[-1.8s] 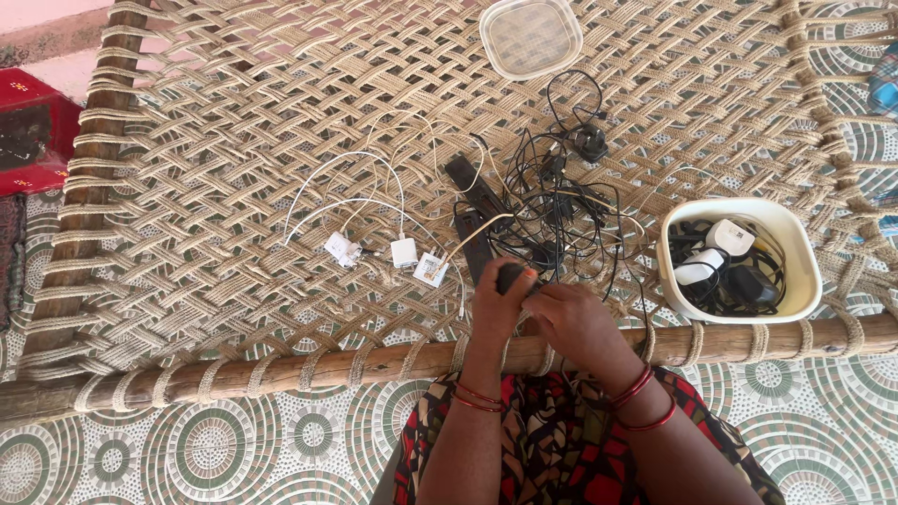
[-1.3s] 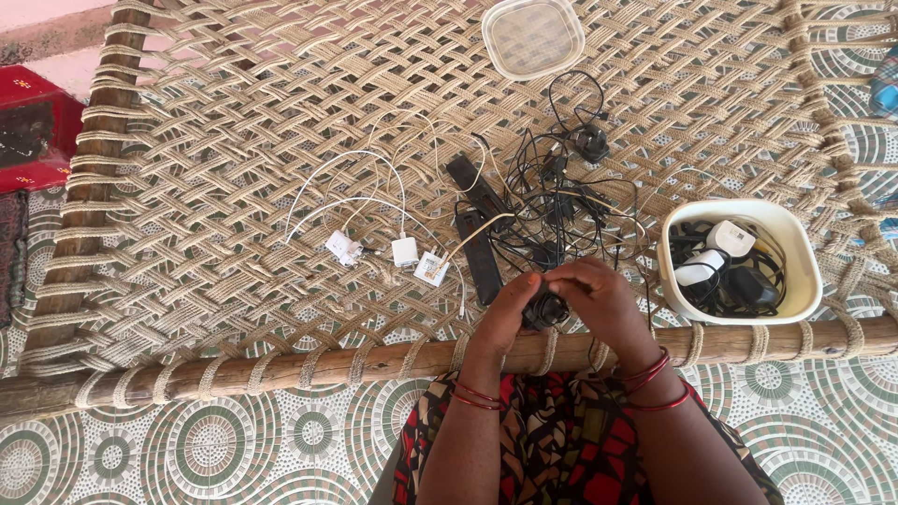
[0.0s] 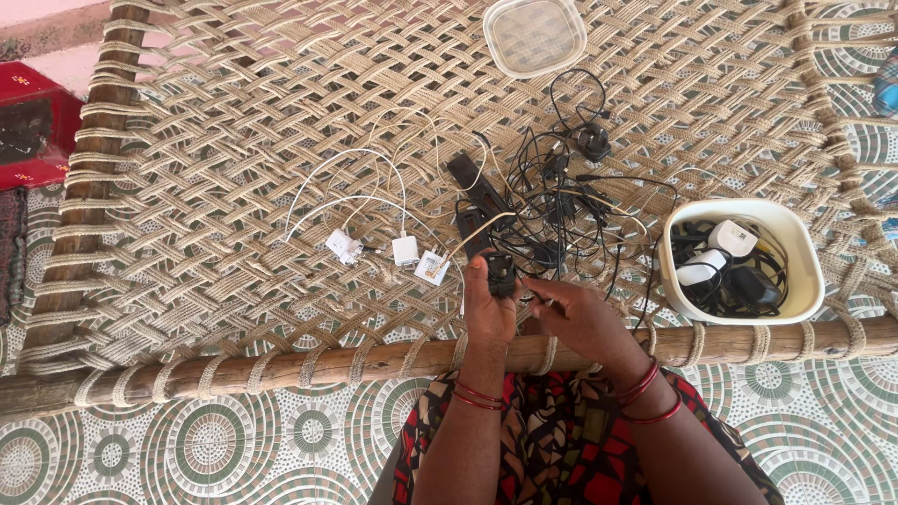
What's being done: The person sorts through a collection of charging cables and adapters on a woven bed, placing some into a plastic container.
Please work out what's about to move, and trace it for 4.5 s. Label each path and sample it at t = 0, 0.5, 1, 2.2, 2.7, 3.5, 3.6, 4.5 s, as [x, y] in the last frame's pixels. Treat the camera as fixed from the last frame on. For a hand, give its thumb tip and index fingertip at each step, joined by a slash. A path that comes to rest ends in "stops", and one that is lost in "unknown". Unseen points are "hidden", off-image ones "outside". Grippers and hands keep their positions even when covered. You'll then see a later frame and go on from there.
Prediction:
black charger with cord: [500, 275] [498, 270] [550, 305] [485, 268] [537, 291] [555, 321] [551, 318] [472, 267]
left hand: [473, 259]/[488, 252] [509, 260]/[497, 249] [540, 277]/[559, 283] [502, 259]/[481, 248] [564, 300]/[549, 277] [550, 295]/[574, 301] [541, 290]/[567, 298] [449, 269]/[468, 252]
right hand: [541, 311]/[527, 280] [533, 327]/[517, 306] [565, 285]/[560, 275] [522, 324]/[515, 290] [586, 307]/[562, 290] [624, 252]/[618, 242] [623, 251]/[616, 242] [543, 353]/[511, 346]

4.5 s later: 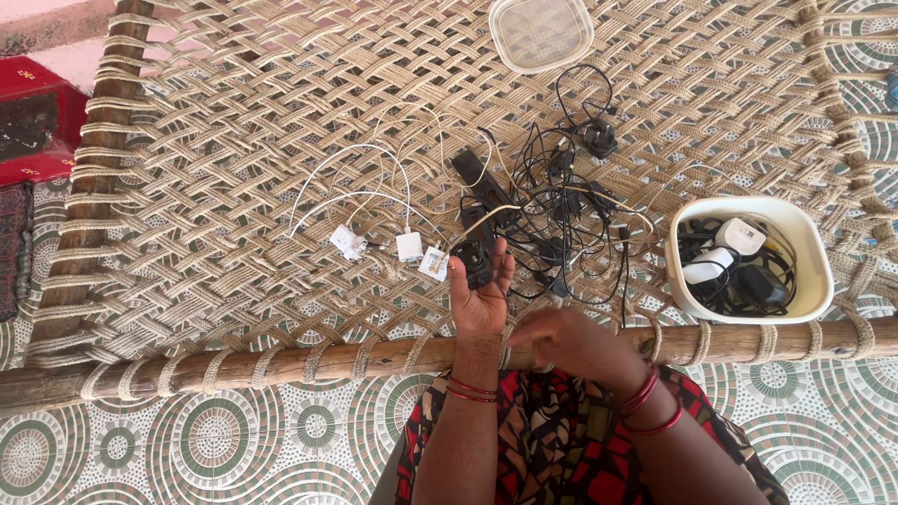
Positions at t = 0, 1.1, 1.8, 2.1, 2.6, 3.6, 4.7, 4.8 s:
black charger with cord: [474, 262] [498, 267] [534, 283] [542, 295] [541, 297] [489, 269] [508, 269] [502, 270]
left hand: [452, 264]/[470, 247] [492, 256]/[490, 244] [552, 284]/[544, 265] [539, 271]/[550, 274] [548, 293]/[550, 276] [490, 254]/[482, 250] [481, 259]/[504, 250] [475, 257]/[499, 248]
right hand: [545, 349]/[513, 342] [564, 305]/[546, 295] [556, 295]/[546, 287] [564, 283]/[550, 275] [557, 278]/[552, 270] [527, 333]/[513, 304] [549, 288]/[539, 260] [543, 296]/[530, 262]

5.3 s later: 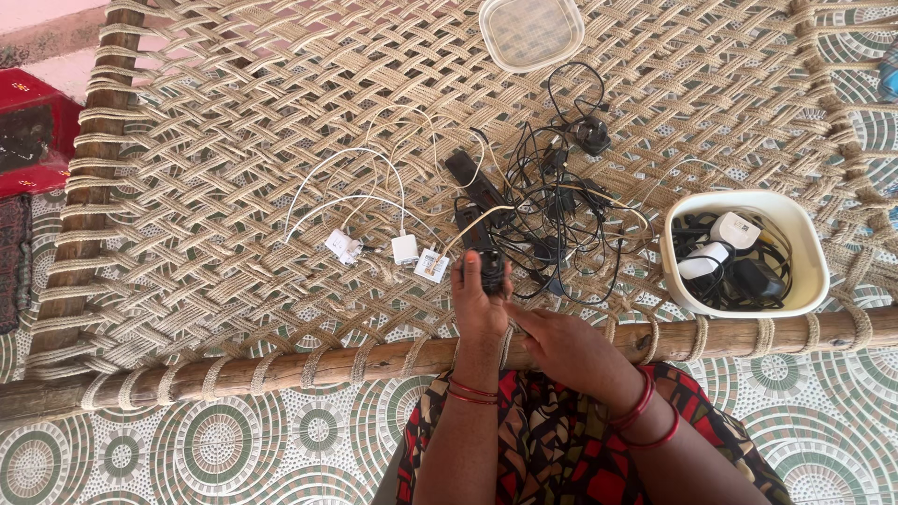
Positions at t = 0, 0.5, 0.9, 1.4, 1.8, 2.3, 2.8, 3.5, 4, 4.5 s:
black charger with cord: [488, 272] [544, 308] [552, 306] [525, 271] [535, 276] [598, 261] [720, 277] [728, 297] stops
left hand: [470, 254]/[474, 255] [524, 268]/[556, 285] [545, 281]/[556, 280] [522, 264]/[509, 247] [513, 273]/[518, 255] [520, 274]/[526, 242] [531, 272]/[534, 249] [535, 271]/[536, 249] [533, 272]/[535, 251] [519, 265]/[521, 250]
right hand: [527, 340]/[508, 303] [546, 301]/[538, 293] [564, 282]/[561, 276] [576, 263]/[537, 253] [568, 265]/[537, 246] [612, 254]/[597, 233] [697, 295]/[695, 268] [713, 330]/[709, 276] [735, 312]/[729, 275] [711, 322]/[742, 280]

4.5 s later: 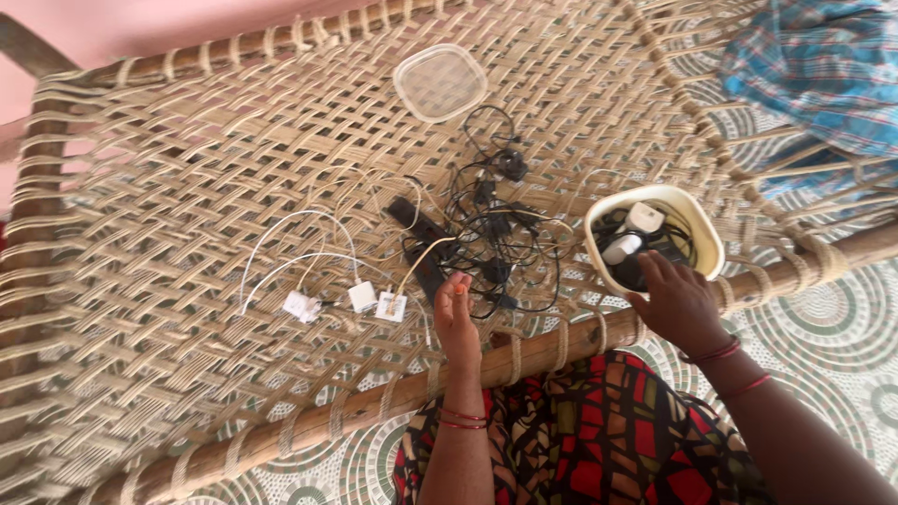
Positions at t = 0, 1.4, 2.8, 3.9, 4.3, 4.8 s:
black adapter with thin cable: [509, 164] [509, 164] [501, 166] [492, 187] [492, 196] [489, 204]
left hand: [458, 287]/[458, 274] [442, 288]/[446, 282] [477, 317]/[490, 308] [469, 290]/[474, 278] [511, 313]/[514, 302] [541, 330]/[540, 317]
right hand: [631, 298]/[644, 256] [632, 271]/[630, 265] [501, 285]/[493, 290] [498, 326]/[476, 319] [521, 272]/[509, 274] [543, 249]/[534, 243]

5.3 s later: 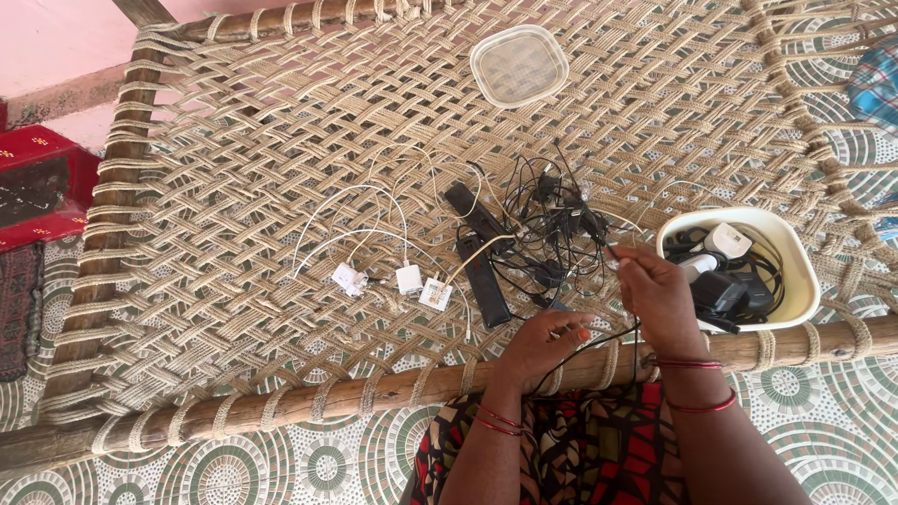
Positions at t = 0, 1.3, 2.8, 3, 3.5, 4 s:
black adapter with thin cable: [570, 222] [592, 213] [592, 224] [589, 226] [601, 217] [631, 186]
tangle of black cables: [550, 238] [557, 234] [560, 236] [559, 238] [560, 231] [574, 229]
left hand: [590, 332]/[592, 319] [581, 322]/[578, 309] [590, 329]/[585, 308] [587, 328]/[580, 309] [585, 322]/[575, 303] [588, 320]/[577, 301]
right hand: [625, 262]/[610, 252] [709, 245]/[704, 233] [564, 174]/[580, 165] [575, 176]/[579, 168] [624, 123]/[624, 123] [711, 112]/[718, 107]

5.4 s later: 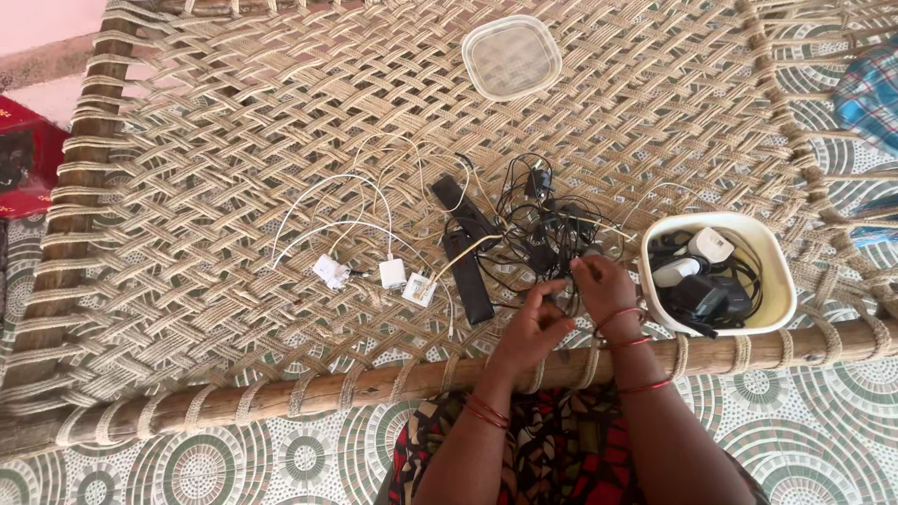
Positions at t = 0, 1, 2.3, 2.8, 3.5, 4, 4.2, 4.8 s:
black adapter with thin cable: [544, 261] [490, 277] [488, 286] [495, 288] [506, 298] [487, 289] [506, 292] [520, 291]
left hand: [570, 323]/[560, 286] [485, 280]/[498, 273] [465, 280]/[486, 264] [466, 281]/[487, 254] [514, 289]/[507, 266] [471, 285]/[474, 263] [476, 280]/[500, 254] [496, 293]/[500, 247]
right hand: [574, 268]/[580, 262] [509, 298]/[509, 295] [551, 262]/[550, 254] [538, 273]/[536, 262] [544, 269]/[543, 255] [520, 284]/[516, 266] [525, 280]/[520, 264] [525, 285]/[516, 276]

